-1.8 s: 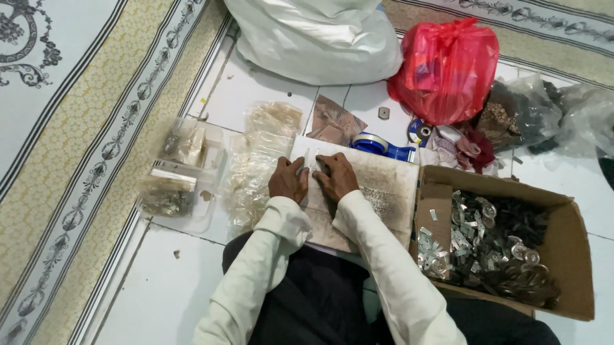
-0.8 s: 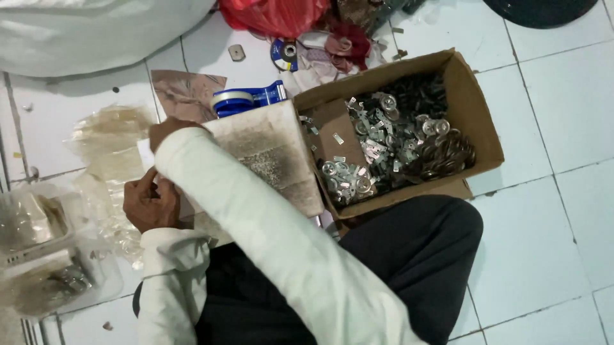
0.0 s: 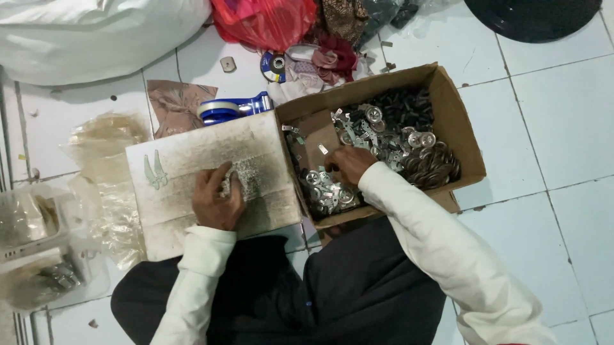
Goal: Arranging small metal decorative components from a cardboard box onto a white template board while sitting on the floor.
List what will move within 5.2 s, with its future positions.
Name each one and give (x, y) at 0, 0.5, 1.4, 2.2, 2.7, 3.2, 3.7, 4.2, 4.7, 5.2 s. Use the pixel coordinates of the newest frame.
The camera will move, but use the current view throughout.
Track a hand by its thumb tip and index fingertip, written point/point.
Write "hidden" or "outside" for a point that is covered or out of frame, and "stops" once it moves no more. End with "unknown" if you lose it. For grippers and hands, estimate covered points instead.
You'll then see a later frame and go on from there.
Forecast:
silver blade-shaped metal ornament: hidden hidden hidden hidden hidden (319, 160) (311, 159) (314, 161) (310, 153) (231, 167)
silver blade-shaped metal ornament: hidden hidden hidden hidden (325, 163) (329, 155) (329, 156) (333, 153) (332, 143) (290, 150)
left hand: (234, 172)/(230, 162) (318, 173)/(324, 168) (314, 173)/(318, 173) (315, 183)/(317, 172) (314, 160)/(313, 153) (319, 164)/(317, 154) (311, 149)/(312, 152) (316, 153)/(315, 158) (317, 158)/(305, 145) (238, 169)/(229, 162)
right hand: (334, 174)/(330, 170) (338, 180)/(335, 174) (346, 179)/(344, 179) (339, 178)/(342, 177) (333, 169)/(336, 166) (331, 163)/(331, 161) (334, 161)/(334, 156) (334, 153)/(337, 152) (335, 147)/(334, 142) (297, 157)/(291, 149)

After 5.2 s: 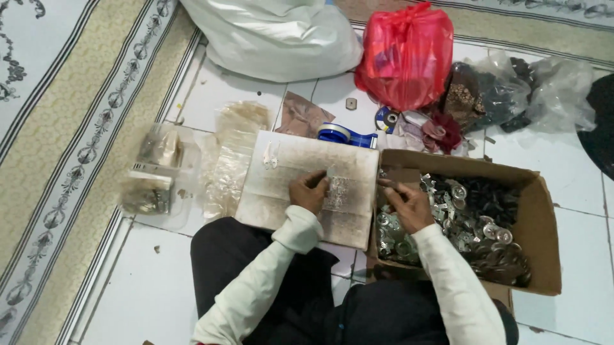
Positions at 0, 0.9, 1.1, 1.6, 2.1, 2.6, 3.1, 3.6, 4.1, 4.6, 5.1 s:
silver blade-shaped metal ornament: (325, 177) (286, 161) (289, 160) (280, 155) stops
silver blade-shaped metal ornament: (383, 182) (294, 164) (296, 164) (287, 159) stops
left hand: (330, 181)/(324, 173) (285, 172)/(283, 165) (289, 174)/(286, 168) (340, 176)/(342, 172) (386, 202)/(383, 205) (383, 204)/(381, 211) (384, 208)/(380, 215) (385, 210)/(381, 216) (388, 211)/(383, 218) (394, 212)/(391, 215) (393, 213)/(389, 213)
right hand: (385, 191)/(382, 182) (295, 175)/(295, 156) (295, 176)/(296, 157) (384, 179)/(386, 170) (413, 226)/(406, 222) (426, 220)/(425, 217) (398, 233)/(403, 226) (404, 226)/(407, 227) (406, 222)/(409, 222) (414, 216)/(412, 215) (421, 215)/(414, 214)

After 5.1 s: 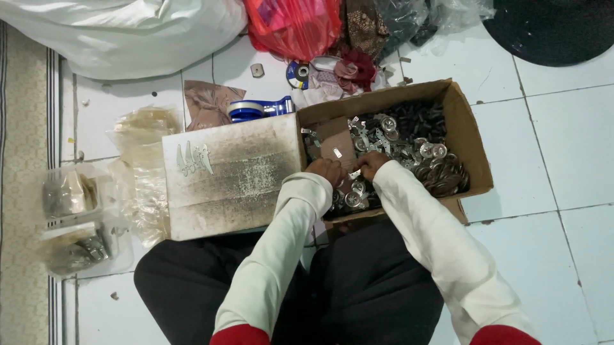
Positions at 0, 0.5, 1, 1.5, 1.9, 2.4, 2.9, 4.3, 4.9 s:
silver blade-shaped metal ornament: hidden hidden hidden hidden (342, 165) (345, 165) (246, 174) (202, 166) (208, 170)
silver blade-shaped metal ornament: hidden hidden hidden hidden (375, 150) (359, 163) (295, 173) (214, 165) (216, 168)
left hand: (337, 176)/(334, 177) (333, 175)/(336, 171) (335, 175)/(333, 172) (337, 173)/(337, 176) (344, 168)/(340, 164) (347, 166)/(343, 164) (247, 174)/(237, 170) (220, 176)/(212, 178) (319, 178)/(319, 183)
right hand: (364, 168)/(357, 170) (364, 168)/(358, 170) (363, 166)/(360, 165) (366, 156)/(364, 159) (377, 152)/(375, 147) (359, 167)/(359, 165) (293, 182)/(296, 171) (234, 170)/(227, 157) (347, 198)/(341, 195)

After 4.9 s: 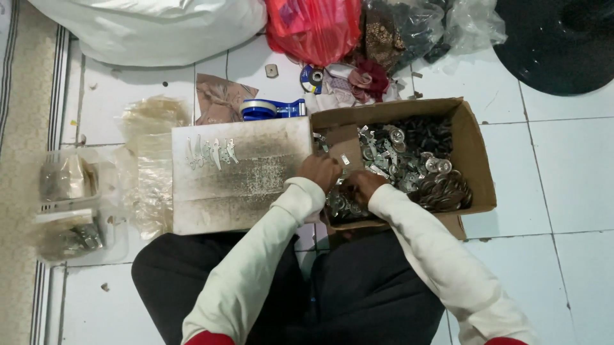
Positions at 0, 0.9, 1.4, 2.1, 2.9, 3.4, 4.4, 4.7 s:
left hand: (328, 170)/(328, 175) (333, 170)/(329, 165) (341, 161)/(346, 160) (335, 147)/(339, 145) (335, 146)/(338, 148) (343, 151)/(346, 147) (342, 148)/(338, 147) (345, 143)/(341, 144)
right hand: (353, 192)/(347, 189) (349, 192)/(347, 188) (350, 169)/(347, 164) (337, 199)/(337, 192) (339, 192)/(345, 186) (396, 175)/(387, 173) (399, 156)/(399, 153) (403, 156)/(404, 155)

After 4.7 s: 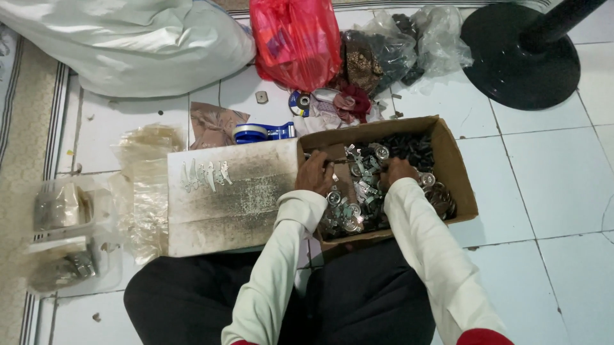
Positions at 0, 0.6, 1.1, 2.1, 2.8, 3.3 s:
silver blade-shaped metal ornament: (327, 163) (290, 170) (243, 172) (239, 167) (231, 173) (231, 173)
silver blade-shaped metal ornament: hidden (357, 155) (263, 171) (249, 166) (239, 172) (239, 172)
left hand: (332, 165)/(328, 165) (289, 177)/(284, 171) (239, 184)/(234, 178) (250, 181)/(246, 177) (358, 168)/(360, 162) (361, 168)/(362, 168)
right hand: (388, 174)/(389, 174) (359, 156)/(361, 145) (263, 175)/(259, 165) (266, 176)/(263, 162) (381, 168)/(382, 159) (380, 163)/(377, 157)

